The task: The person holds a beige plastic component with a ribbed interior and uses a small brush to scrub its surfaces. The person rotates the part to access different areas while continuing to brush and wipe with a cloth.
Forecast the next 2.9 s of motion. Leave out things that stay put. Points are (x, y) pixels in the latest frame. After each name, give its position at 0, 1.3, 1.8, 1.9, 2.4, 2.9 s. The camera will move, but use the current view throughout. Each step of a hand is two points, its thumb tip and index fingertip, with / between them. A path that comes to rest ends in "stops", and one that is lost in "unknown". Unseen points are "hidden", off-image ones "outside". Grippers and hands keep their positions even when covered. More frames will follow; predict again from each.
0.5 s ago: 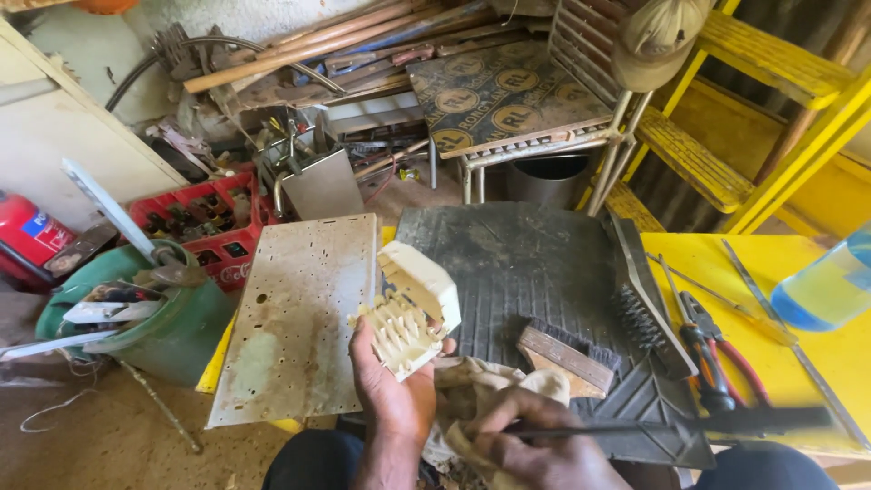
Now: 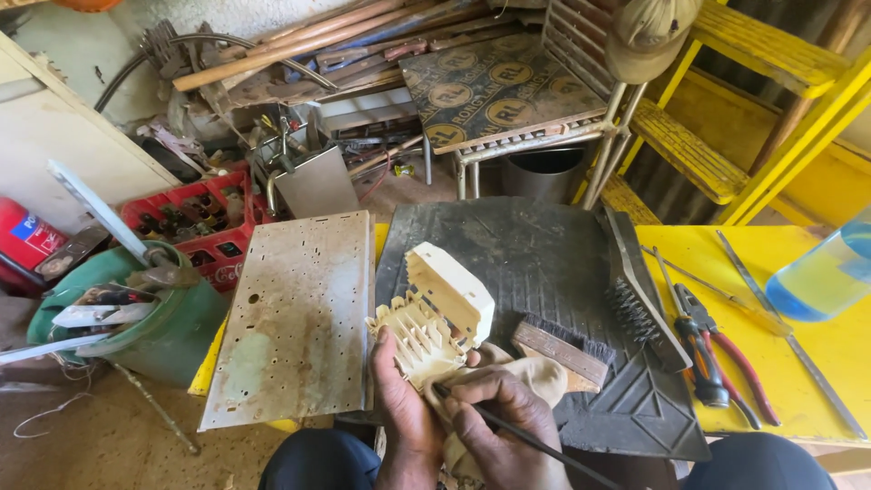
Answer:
beige ribbed plastic component: (433, 316) (432, 319) (444, 323) (446, 332) (454, 354) (453, 361)
tan cloth: (517, 388) (519, 401) (506, 406) (507, 399) (490, 422) (547, 404)
black-handled screwdriver: (551, 452) hidden (688, 439) (685, 435) (583, 415) hidden
left hand: (383, 332)/(441, 318) (369, 342)/(424, 316) (391, 328)/(406, 312) (410, 330)/(456, 330) (442, 346)/(473, 348) (417, 358)/(464, 353)
right hand: (447, 402)/(455, 404) (457, 420)/(426, 417) (543, 368)/(529, 364) (551, 352)/(538, 344) (474, 346)/(472, 338) (467, 418)/(468, 366)

